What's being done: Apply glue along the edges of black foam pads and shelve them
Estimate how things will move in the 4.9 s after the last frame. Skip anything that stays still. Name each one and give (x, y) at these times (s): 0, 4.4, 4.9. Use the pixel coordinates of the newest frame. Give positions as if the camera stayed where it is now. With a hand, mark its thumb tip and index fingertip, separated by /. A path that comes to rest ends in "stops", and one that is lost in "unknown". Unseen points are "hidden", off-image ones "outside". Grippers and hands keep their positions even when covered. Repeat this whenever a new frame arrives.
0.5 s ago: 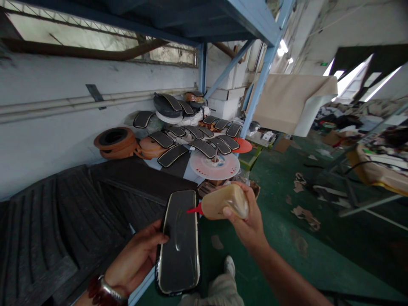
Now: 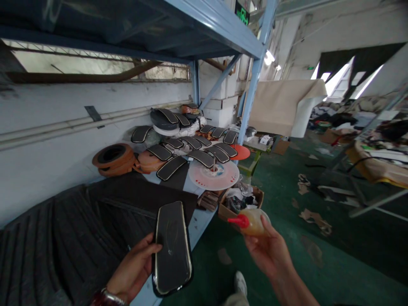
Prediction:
glue bottle with red nozzle: (252, 223) (223, 205) (232, 222)
left hand: (167, 246)/(167, 235) outside/(142, 295) outside/(138, 288)
right hand: (257, 216)/(255, 212) (233, 198)/(229, 188) (241, 215)/(237, 195)

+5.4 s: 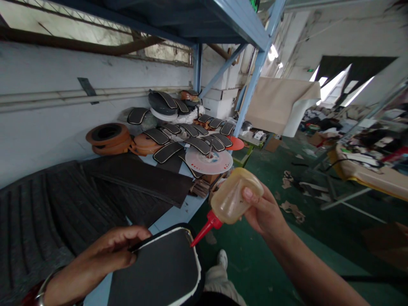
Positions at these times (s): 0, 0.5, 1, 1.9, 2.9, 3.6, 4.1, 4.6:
glue bottle with red nozzle: (233, 198) (238, 200) (238, 190) (215, 212) (231, 202) (222, 208) (211, 209) (224, 204)
black foam pad: (156, 270) (156, 254) (161, 237) (155, 241) (162, 214) (164, 207) (146, 192) (151, 189)
left hand: (139, 255)/(148, 248) (143, 245)/(151, 234) (151, 237)/(153, 218) (154, 219)/(152, 208) (146, 213)/(146, 203) (148, 209)/(149, 195) (141, 200)/(138, 193) (149, 201)/(149, 198)
right hand: (244, 189)/(237, 177) (249, 190)/(241, 183) (247, 183)/(243, 179) (224, 206)/(223, 194) (240, 198)/(241, 185) (232, 205)/(233, 193) (217, 201)/(214, 203) (229, 198)/(228, 200)

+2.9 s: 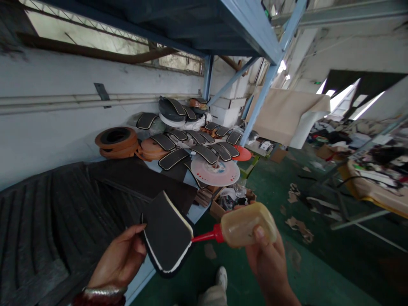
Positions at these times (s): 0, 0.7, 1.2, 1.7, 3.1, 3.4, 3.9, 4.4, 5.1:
glue bottle with red nozzle: (245, 227) (234, 233) (219, 230) (233, 223) (241, 199) (234, 205) (239, 215) (245, 207) (247, 208)
black foam pad: (166, 231) (168, 222) (150, 203) (155, 198) hidden hidden hidden (160, 261) (162, 246)
left hand: (149, 229)/(150, 217) (152, 224)/(153, 208) (144, 211)/(142, 203) (153, 212)/(152, 208) unknown
right hand: (257, 225)/(256, 207) (246, 232)/(246, 214) (227, 221)/(222, 222) (239, 218)/(237, 218) (251, 191)/(244, 190) (244, 198)/(238, 186) (247, 212)/(240, 190) (256, 201)/(248, 190) (257, 201)/(251, 196)

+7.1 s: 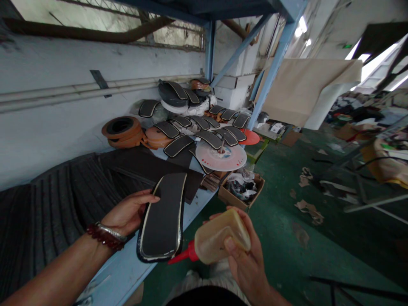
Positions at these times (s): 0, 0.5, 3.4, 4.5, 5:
glue bottle with red nozzle: (219, 238) (261, 203) (277, 194) (300, 177) (295, 180)
black foam pad: (163, 216) (179, 194) (216, 158) stops
black foam pad: hidden hidden hidden (208, 269) (199, 253)
left hand: (161, 202)/(160, 194) (171, 190)/(171, 181) unknown
right hand: (230, 239)/(231, 214) (271, 199)/(268, 197) (284, 189)/(276, 182) (317, 169)/(299, 156) (311, 172)/(294, 160)

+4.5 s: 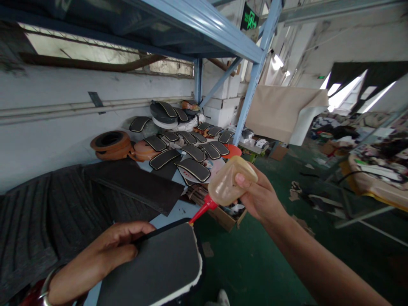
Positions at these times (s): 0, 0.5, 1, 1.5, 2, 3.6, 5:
glue bottle with red nozzle: (229, 183) (228, 186) (222, 180) (225, 190) (232, 182) (212, 227) (229, 207)
black foam pad: (153, 268) (150, 255) (152, 253) (152, 244) (158, 235) hidden (167, 218)
left hand: (143, 253)/(159, 247) (140, 240)/(156, 233) (142, 237)/(154, 235) (144, 231)/(155, 227) (150, 229)/(157, 215) unknown
right hand: (236, 176)/(234, 167) (234, 179)/(231, 170) (228, 172)/(225, 167) (233, 181)/(229, 175) (238, 174)/(236, 173) (221, 224)/(221, 202) (237, 204)/(238, 195)

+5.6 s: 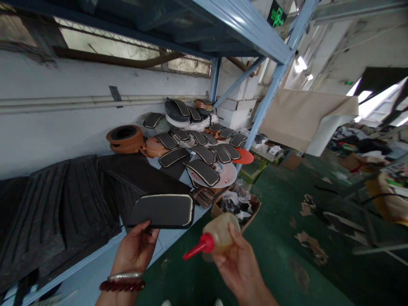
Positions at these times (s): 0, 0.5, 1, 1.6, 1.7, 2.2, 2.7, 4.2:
glue bottle with red nozzle: (220, 235) (243, 224) (245, 228) (250, 224) (250, 216) (244, 205) (246, 208) (225, 240)
black foam pad: (161, 211) (155, 202) (151, 196) (153, 203) (157, 213) (155, 247) (158, 241) (158, 246)
right hand: (231, 222)/(225, 223) (247, 219)/(247, 216) (249, 225)/(250, 221) (255, 219)/(253, 216) (258, 210)/(253, 206) (256, 201)/(252, 192) (256, 202)/(252, 198) (236, 238)/(239, 217)

